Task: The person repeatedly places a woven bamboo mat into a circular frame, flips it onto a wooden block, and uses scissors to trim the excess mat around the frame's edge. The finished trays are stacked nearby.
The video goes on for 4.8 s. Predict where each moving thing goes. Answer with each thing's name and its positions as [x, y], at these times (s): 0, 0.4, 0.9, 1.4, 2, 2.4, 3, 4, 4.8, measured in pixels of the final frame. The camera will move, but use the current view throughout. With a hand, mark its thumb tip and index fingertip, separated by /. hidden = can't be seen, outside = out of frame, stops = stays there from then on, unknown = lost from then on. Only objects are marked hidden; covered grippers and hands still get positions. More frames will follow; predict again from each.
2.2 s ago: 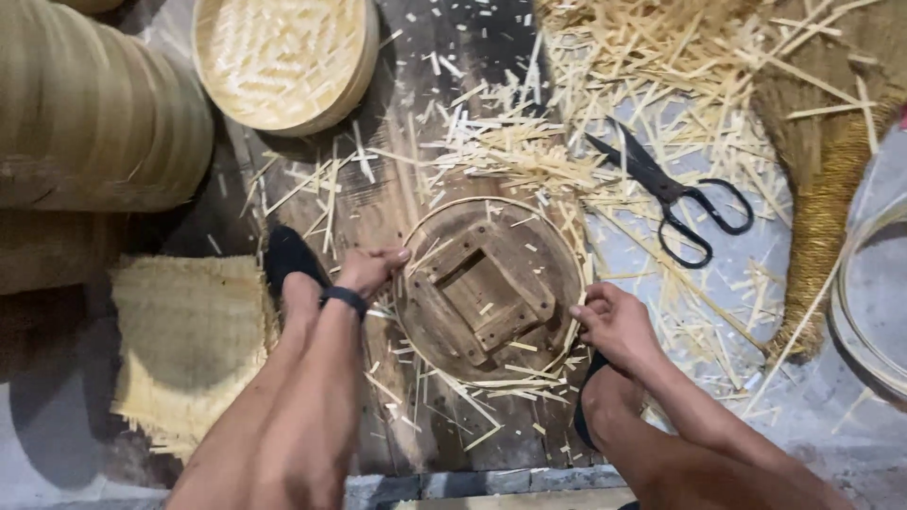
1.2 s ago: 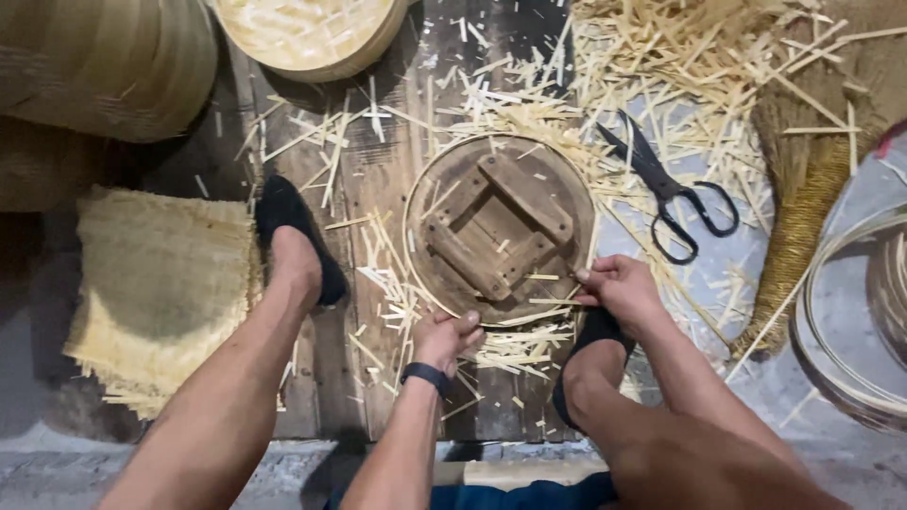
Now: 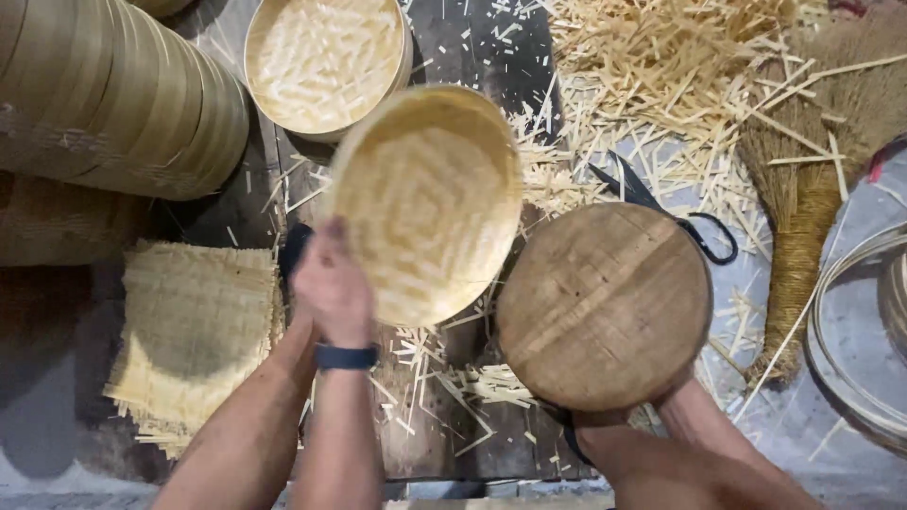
round wooden block: [604, 306] [544, 267] [514, 264] [485, 262] stops
round woven bamboo tray: [422, 207] [451, 256] [473, 254] [381, 74] [317, 51] [342, 78] stops
square woven bamboo mat: [196, 337] [196, 337] [196, 337] [196, 337] [196, 337] [196, 337] [190, 354] [184, 323] [437, 285]
left hand: [334, 220]/[339, 223] [350, 204]/[355, 219] [577, 293]/[556, 257] [365, 182]/[379, 173] [339, 142]/[348, 117] [279, 261]/[222, 236] [250, 360]/[246, 360] [215, 348]/[209, 342] [425, 367]/[436, 345]
right hand: [640, 255]/[606, 240] [604, 291]/[562, 301] [587, 315]/[588, 324] [587, 317]/[590, 331] [588, 319]/[593, 330] [597, 312]/[600, 319] [597, 320]/[601, 329] [594, 313]/[596, 314] [612, 281]/[591, 291]

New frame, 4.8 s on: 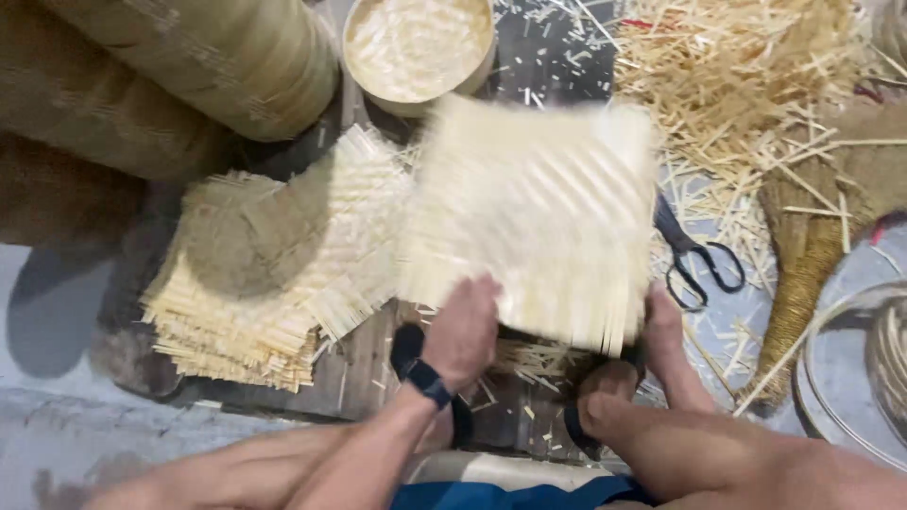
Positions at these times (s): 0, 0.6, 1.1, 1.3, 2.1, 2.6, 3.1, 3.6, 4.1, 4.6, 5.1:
square woven bamboo mat: [531, 224] [551, 246] [593, 241] [577, 219] [603, 253] [555, 238] [544, 252] [529, 246] [552, 251] stops
thin bamboo hoop: hidden hidden hidden hidden hidden hidden outside outside outside [682, 181] [619, 231]
left hand: [480, 308]/[495, 290] [461, 248]/[446, 250] [562, 315]/[566, 298] [512, 268]/[506, 261] [562, 317]/[568, 303] [474, 255]/[444, 263] [468, 258]/[447, 254] [461, 250]/[436, 246] [498, 238]/[450, 198] [487, 172]/[513, 191] [460, 190]/[465, 215]
right hand: [647, 285]/[622, 292] [623, 262]/[659, 243] [553, 289]/[552, 257] [544, 285]/[548, 246] [548, 285]/[552, 252] [591, 294]/[603, 253] [864, 463]/[872, 458] outside outside outside [823, 151]/[832, 205]

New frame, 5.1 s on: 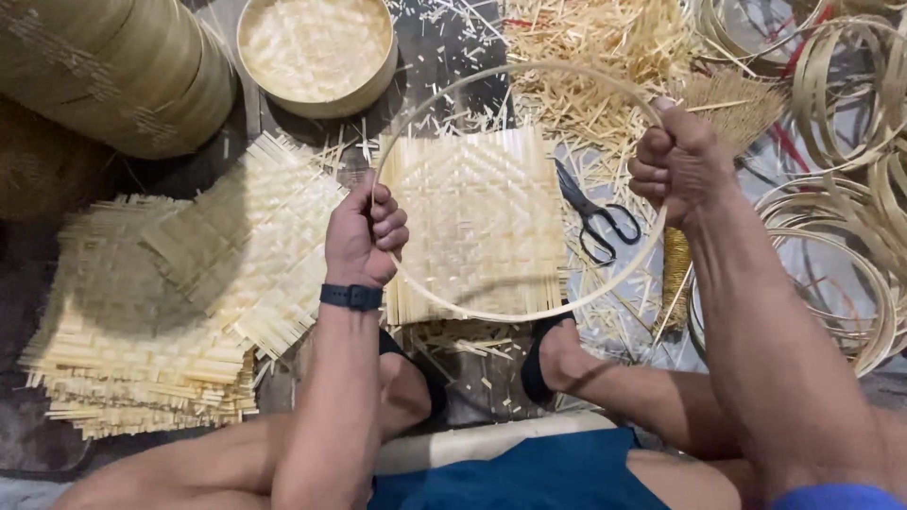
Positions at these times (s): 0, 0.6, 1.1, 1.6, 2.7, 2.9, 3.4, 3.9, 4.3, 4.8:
square woven bamboo mat: [472, 224] [472, 224] [472, 224] [472, 224] [473, 183] [477, 183] [484, 197] [473, 201] [464, 231] [463, 213]
thin bamboo hoop: [520, 191] [471, 184] [463, 221] [465, 226] [483, 192] [480, 193] [484, 201] [473, 204] [463, 232] [463, 216]
left hand: [366, 174]/[376, 198] [347, 184]/[364, 191] [379, 237]/[367, 230] [382, 242]/[373, 243] [464, 123]/[461, 109] [457, 115]/[460, 117] [465, 110]/[454, 138] [415, 106]/[414, 111] [399, 162]/[396, 170] [342, 195]/[350, 221]
right hand: [661, 98]/[673, 141] [585, 159]/[580, 161] [544, 207]/[549, 197] [544, 212]/[553, 207] [437, 285]/[436, 233] [441, 278]/[437, 230] [487, 118]/[491, 133] [521, 136]/[522, 160] [535, 148]/[540, 158] [662, 134]/[658, 135]

